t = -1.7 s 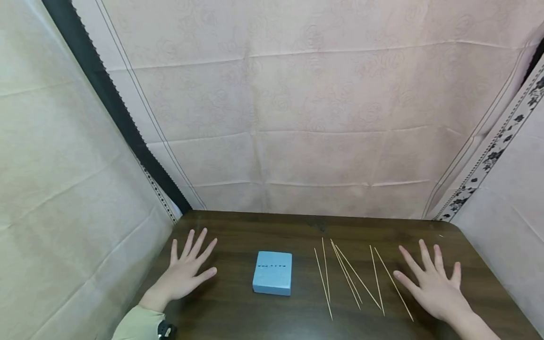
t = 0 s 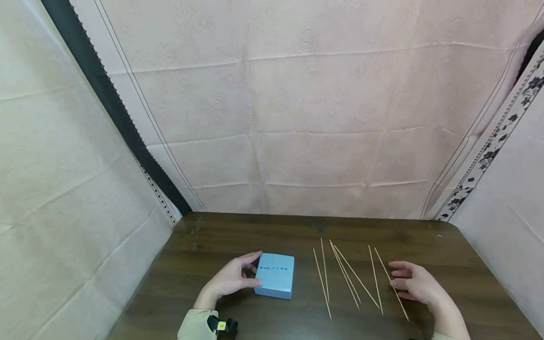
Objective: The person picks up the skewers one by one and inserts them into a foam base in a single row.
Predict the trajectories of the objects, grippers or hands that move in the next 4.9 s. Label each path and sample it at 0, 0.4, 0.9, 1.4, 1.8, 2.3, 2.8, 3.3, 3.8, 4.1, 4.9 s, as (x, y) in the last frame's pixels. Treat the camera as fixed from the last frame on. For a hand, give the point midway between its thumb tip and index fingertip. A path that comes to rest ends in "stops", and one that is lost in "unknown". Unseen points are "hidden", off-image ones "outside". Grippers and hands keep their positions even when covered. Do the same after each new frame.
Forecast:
wooden skewer: (392, 283) (388, 284) (390, 284) (389, 285) (391, 283) (390, 274) (391, 263) (383, 254) (365, 251) (360, 245) (326, 234)
right hand: (388, 273) (386, 279) (388, 280) (387, 278) (390, 275) (387, 269) (385, 264) (375, 250) (363, 243) (358, 238) (327, 228)

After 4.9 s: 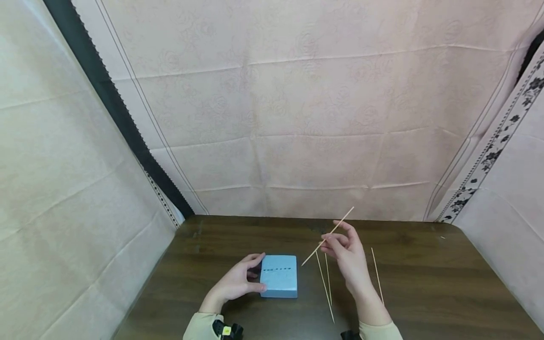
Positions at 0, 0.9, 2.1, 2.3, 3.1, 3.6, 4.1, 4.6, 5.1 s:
wooden skewer: (328, 236) (292, 236) (276, 243) (274, 244) (271, 247) (268, 248) (267, 250) (263, 253) (263, 254)
right hand: (329, 230) (290, 233) (272, 244) (269, 246) (266, 247) (263, 249) (261, 251) (260, 257) (260, 257)

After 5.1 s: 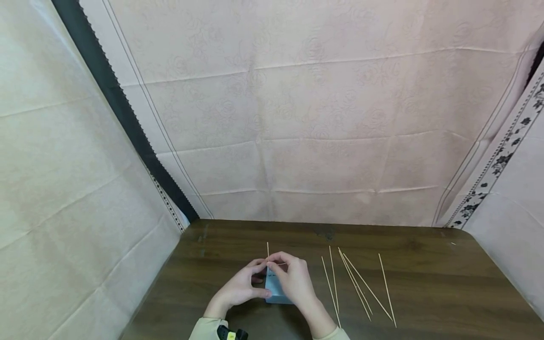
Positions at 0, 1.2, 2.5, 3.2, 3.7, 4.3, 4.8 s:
right hand: (265, 262) (265, 262) (267, 260) (301, 256) (328, 261) (367, 269) (380, 274)

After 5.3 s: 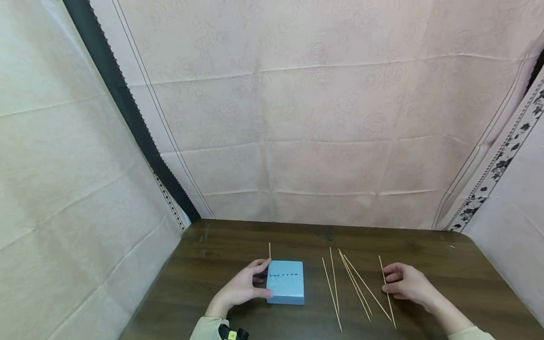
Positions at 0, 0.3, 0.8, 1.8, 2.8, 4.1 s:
wooden skewer: (387, 292) (387, 291) (388, 291) (389, 293) (391, 290) (383, 272)
right hand: (381, 279) (380, 280) (380, 280) (384, 281) (388, 276) (382, 263)

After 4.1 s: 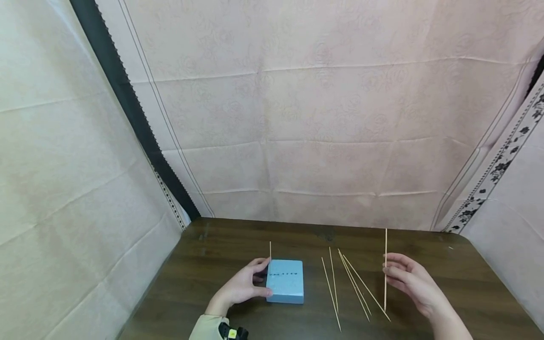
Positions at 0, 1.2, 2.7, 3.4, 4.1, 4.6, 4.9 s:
wooden skewer: (386, 270) (342, 253) (308, 250) (295, 247) (288, 248) stops
right hand: (382, 263) (337, 253) (304, 250) (291, 247) (283, 250) stops

